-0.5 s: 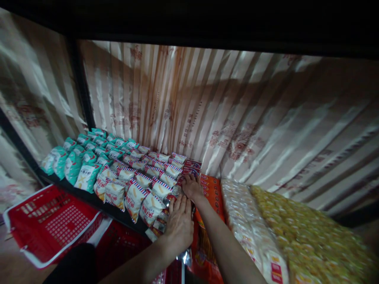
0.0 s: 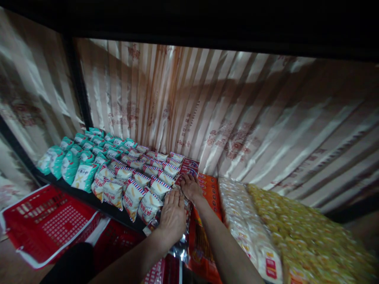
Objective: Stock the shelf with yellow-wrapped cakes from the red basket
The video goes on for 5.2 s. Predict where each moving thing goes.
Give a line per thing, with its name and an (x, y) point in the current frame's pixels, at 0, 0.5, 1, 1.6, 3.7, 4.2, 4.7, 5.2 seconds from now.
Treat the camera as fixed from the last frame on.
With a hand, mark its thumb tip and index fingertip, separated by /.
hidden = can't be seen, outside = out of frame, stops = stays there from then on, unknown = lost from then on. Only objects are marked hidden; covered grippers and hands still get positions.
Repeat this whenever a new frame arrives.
left hand: (185, 209)/(183, 194) (186, 210)/(182, 195) (187, 208)/(184, 193) (186, 232)/(190, 220) outside outside outside outside

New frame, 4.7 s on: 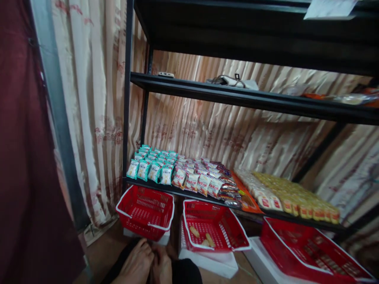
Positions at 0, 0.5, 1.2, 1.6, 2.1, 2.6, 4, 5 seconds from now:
left hand: (150, 262)/(153, 262) (124, 242)/(127, 245) (117, 205)/(120, 210) (117, 205)/(121, 210) (113, 211)/(121, 212) (110, 210)/(113, 211) (148, 180)/(153, 172) (150, 185)/(157, 176)
right hand: (154, 254)/(149, 251) (146, 232)/(142, 229) (158, 217)/(158, 215) (159, 200)/(158, 194) (164, 186)/(162, 179) (164, 184)/(162, 179) stops

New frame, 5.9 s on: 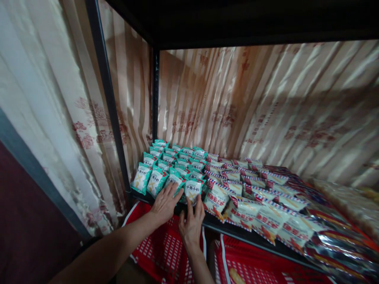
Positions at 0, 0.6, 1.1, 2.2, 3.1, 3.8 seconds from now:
white snack packet with striped edges: (243, 214) (243, 214) (243, 214) (241, 213) (239, 211) (237, 209)
left hand: (172, 201)/(182, 190) (174, 204)/(182, 193) (181, 208)/(187, 196) (214, 212)/(220, 203) (240, 231)/(248, 220) (248, 235)/(258, 227)
right hand: (185, 212)/(187, 198) (190, 213)/(187, 199) (213, 224)/(215, 208) (249, 235)/(251, 220) (251, 231)/(250, 216) (278, 241)/(281, 227)

